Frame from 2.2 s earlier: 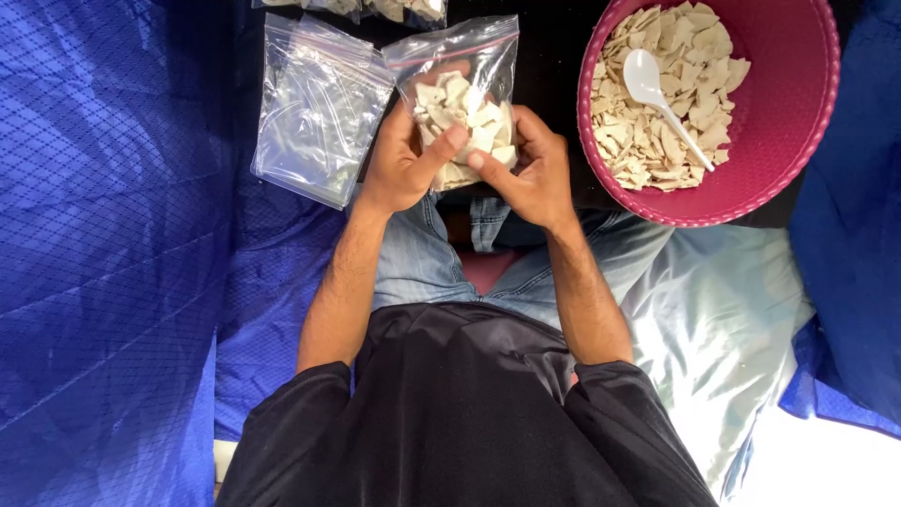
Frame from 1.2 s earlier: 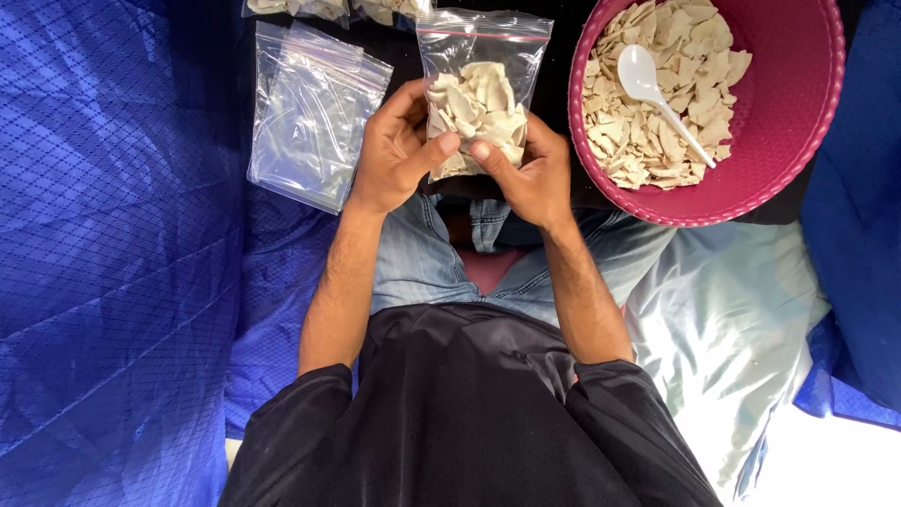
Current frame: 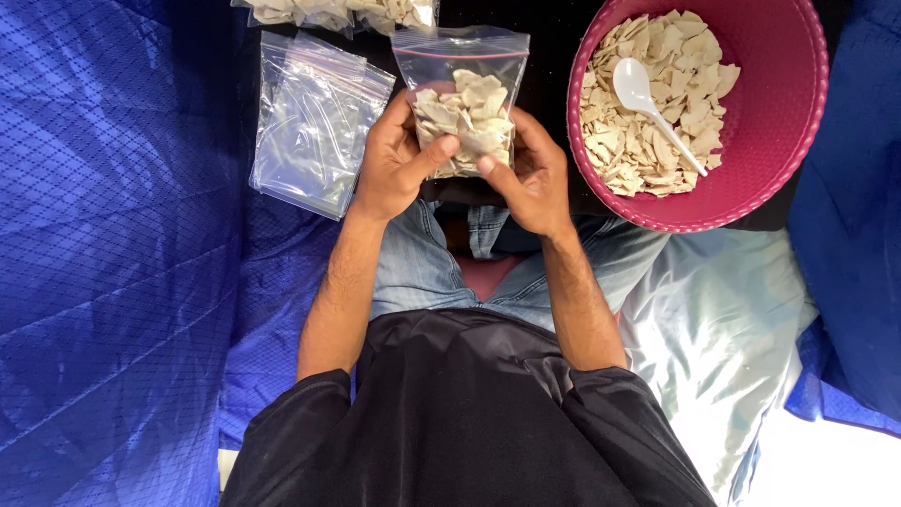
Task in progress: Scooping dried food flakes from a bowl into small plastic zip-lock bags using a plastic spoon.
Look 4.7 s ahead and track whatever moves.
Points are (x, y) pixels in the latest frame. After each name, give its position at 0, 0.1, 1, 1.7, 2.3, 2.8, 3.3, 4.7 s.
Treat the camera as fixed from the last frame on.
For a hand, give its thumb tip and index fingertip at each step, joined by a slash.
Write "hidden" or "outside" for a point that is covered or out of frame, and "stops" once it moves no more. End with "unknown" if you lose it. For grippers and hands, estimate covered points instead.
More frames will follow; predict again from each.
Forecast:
clear zip-lock bag of flakes: (462, 103) (463, 103) (463, 108) (465, 117) (468, 122) (477, 106) (511, 134) (540, 152)
white plastic spoon: (650, 110) (650, 110) (650, 110) (650, 110) (650, 110) (650, 110) (650, 110) (629, 165)
left hand: (454, 147)/(449, 95) (454, 151)/(447, 90) (450, 143)/(450, 93) (445, 148)/(446, 99) (452, 155)/(447, 104) (455, 144)/(449, 71) (492, 171)/(533, 102) (557, 194)/(562, 68)
right hand: (483, 167)/(497, 108) (486, 163)/(492, 111) (481, 158)/(479, 139) (486, 157)/(490, 118) (484, 158)/(500, 116) (489, 160)/(514, 105) (652, 174)/(671, 157) (663, 186)/(666, 165)

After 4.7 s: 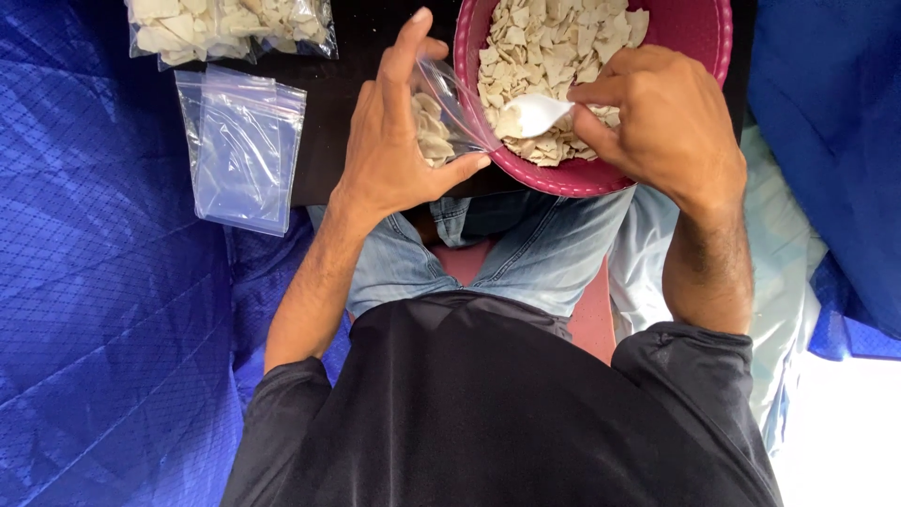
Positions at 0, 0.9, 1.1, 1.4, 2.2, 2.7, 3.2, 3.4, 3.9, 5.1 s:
clear zip-lock bag of flakes: (442, 117) (444, 121) (444, 120) (446, 121) (447, 123) (446, 122) (446, 124) (442, 121) (427, 133) (437, 128)
white plastic spoon: (560, 108) (565, 68) (568, 44) (571, 53) (564, 76) (558, 90) (594, 38) (595, 47) (577, 71) (597, 63)
left hand: (485, 155)/(417, 27) (485, 156)/(421, 38) (485, 155)/(421, 37) (487, 154)/(422, 36) (490, 154)/(424, 38) (490, 153)/(420, 36) (485, 153)/(419, 40) (482, 142)/(452, 107) (437, 148)/(414, 141) (443, 132)/(427, 130)
right hand: (582, 116)/(581, 95) (584, 79)/(583, 55) (586, 56)/(588, 33) (591, 60)/(587, 48) (586, 82)/(586, 67) (587, 101)/(582, 77) (616, 55)/(619, 37) (615, 56)/(619, 49) (604, 75)/(601, 58) (620, 67)/(623, 55)

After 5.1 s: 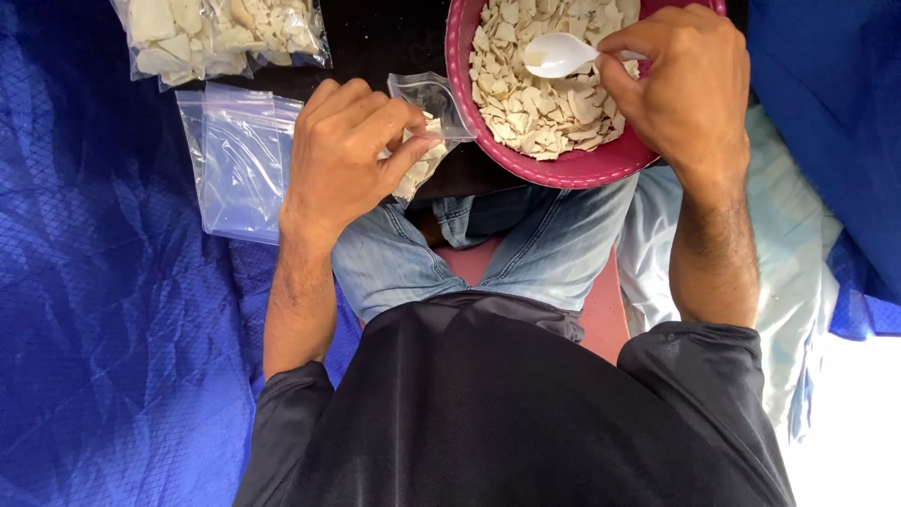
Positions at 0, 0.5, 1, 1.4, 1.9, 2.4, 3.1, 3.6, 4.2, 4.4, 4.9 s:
clear zip-lock bag of flakes: (425, 127) (436, 121) (428, 118) (430, 115) (428, 114) (428, 114) (408, 103) (424, 104) stops
white plastic spoon: (588, 54) (528, 63) (563, 57) (574, 33) (575, 71) (586, 53) (579, 35) (572, 46) (586, 39) (584, 55) (567, 67)
left hand: (432, 130)/(415, 130) (446, 134)/(426, 114) (441, 134)/(421, 110) (441, 130)/(423, 108) (442, 127)/(423, 108) (443, 127)/(423, 106) (399, 90)/(386, 90) (408, 100)/(415, 84) (426, 108)/(422, 77) (418, 104)/(420, 79) (418, 97)/(419, 79)
right hand: (609, 56)/(612, 43) (543, 67)/(552, 56) (577, 60)/(580, 53) (591, 47)/(600, 26) (607, 62)/(600, 70) (608, 60)/(615, 43) (598, 39)/(603, 31) (591, 52)/(601, 35) (600, 48)/(608, 39) (604, 57)/(610, 53) (584, 72)/(592, 61)

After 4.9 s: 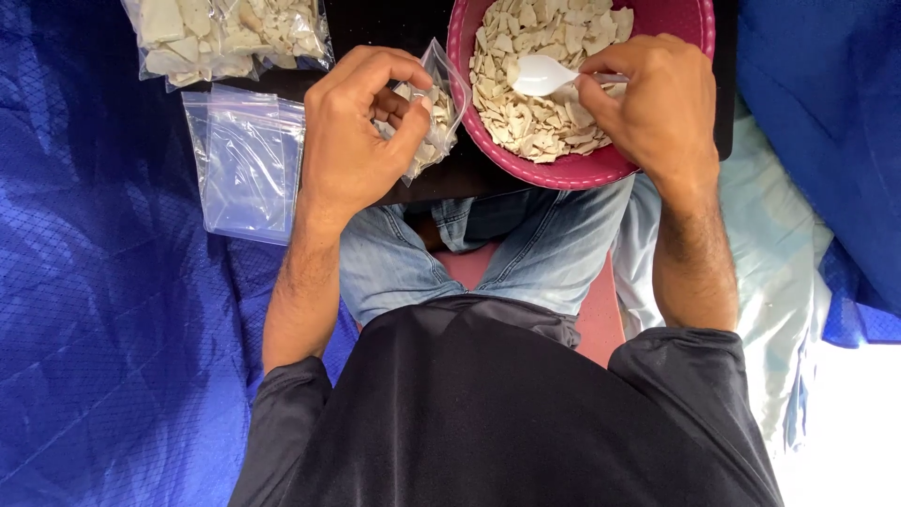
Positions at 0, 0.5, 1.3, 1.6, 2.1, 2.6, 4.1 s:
clear zip-lock bag of flakes: (435, 110) (436, 109) (431, 98) (434, 93) (434, 94) (430, 88) (438, 88)
white plastic spoon: (569, 76) (550, 48) (557, 52) (541, 50) (568, 49) (563, 74) (573, 41)
left hand: (424, 104)/(426, 87) (431, 109)/(425, 91) (442, 142)/(432, 129) (444, 134)/(448, 128) (458, 145)/(445, 128) (456, 131)/(446, 127) (459, 140)/(454, 133)
right hand: (585, 80)/(593, 70) (568, 53)/(575, 51) (578, 57)/(581, 44) (559, 67)/(567, 49) (588, 46)/(591, 47) (581, 81)/(589, 66) (588, 45)/(595, 44)

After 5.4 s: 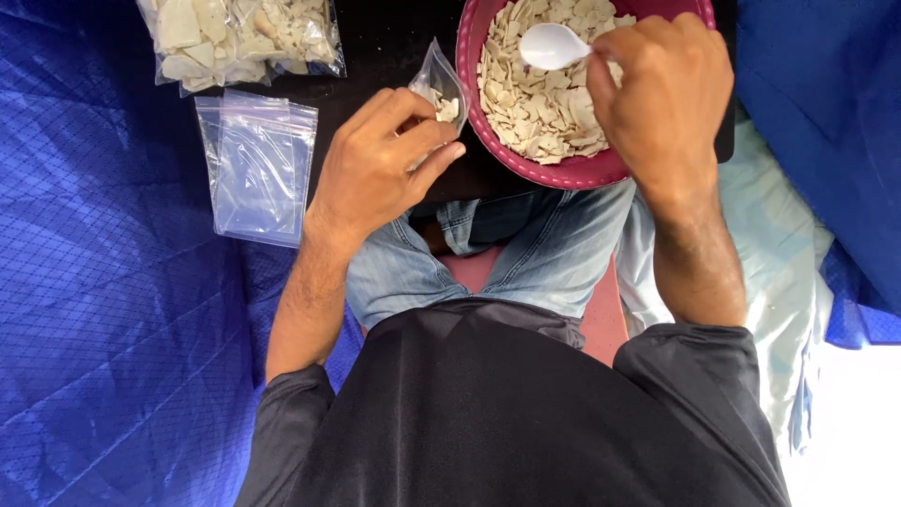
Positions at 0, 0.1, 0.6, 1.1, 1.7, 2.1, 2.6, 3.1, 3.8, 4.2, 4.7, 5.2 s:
clear zip-lock bag of flakes: (438, 96) (437, 94) (436, 96) (437, 97) (435, 97) (433, 98) (437, 99) (434, 99) (434, 98) (433, 112) (444, 112) (422, 109)
white plastic spoon: (579, 49) (571, 62) (565, 73) (560, 73) (564, 70) (576, 64) (577, 38) (560, 64) (565, 36) (561, 24) (577, 48) (598, 50)
left hand: (455, 144)/(451, 135) (453, 142)/(450, 135) (453, 143)/(448, 138) (451, 145)/(449, 138) (451, 145)/(449, 138) (450, 146)/(448, 140) (452, 146)/(451, 138) (449, 145)/(449, 139) (452, 146)/(449, 139) (443, 114)/(430, 121) (463, 151)/(445, 51) (452, 126)/(399, 13)
right hand: (596, 54)/(603, 48) (593, 61)/(597, 61) (585, 77)/(585, 72) (577, 77)/(581, 72) (580, 75)/(585, 64) (597, 68)/(600, 56) (588, 51)/(596, 41) (574, 67)/(579, 65) (577, 50)/(583, 37) (579, 29)/(589, 31) (600, 50)/(606, 44) (622, 57)/(625, 40)

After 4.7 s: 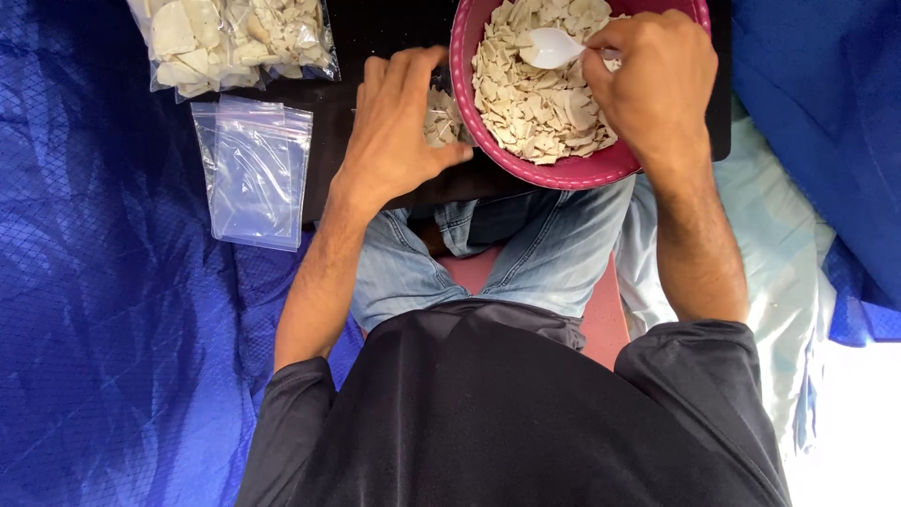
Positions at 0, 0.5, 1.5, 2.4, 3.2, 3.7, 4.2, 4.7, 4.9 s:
clear zip-lock bag of flakes: (441, 113) (419, 109) (335, 134) (333, 100) (360, 115) (354, 122) (354, 134) (363, 118) (343, 112)
white plastic spoon: (573, 49) (593, 51) (556, 62) stops
left hand: (461, 150)/(441, 53) (449, 127)/(396, 15) (268, 96)/(274, 29) (355, 144)/(329, 102) (375, 158)/(332, 98) (352, 144)/(316, 100) (355, 161)/(308, 110) (377, 157)/(345, 110) (345, 136)/(322, 108)
right hand: (594, 51)/(600, 45) (614, 57)/(617, 40) (483, 143)/(490, 105) (377, 157)/(375, 89) (385, 152)/(377, 113) (384, 150)/(376, 112) (376, 167)/(368, 124) (386, 141)/(385, 105) (401, 114)/(392, 83)

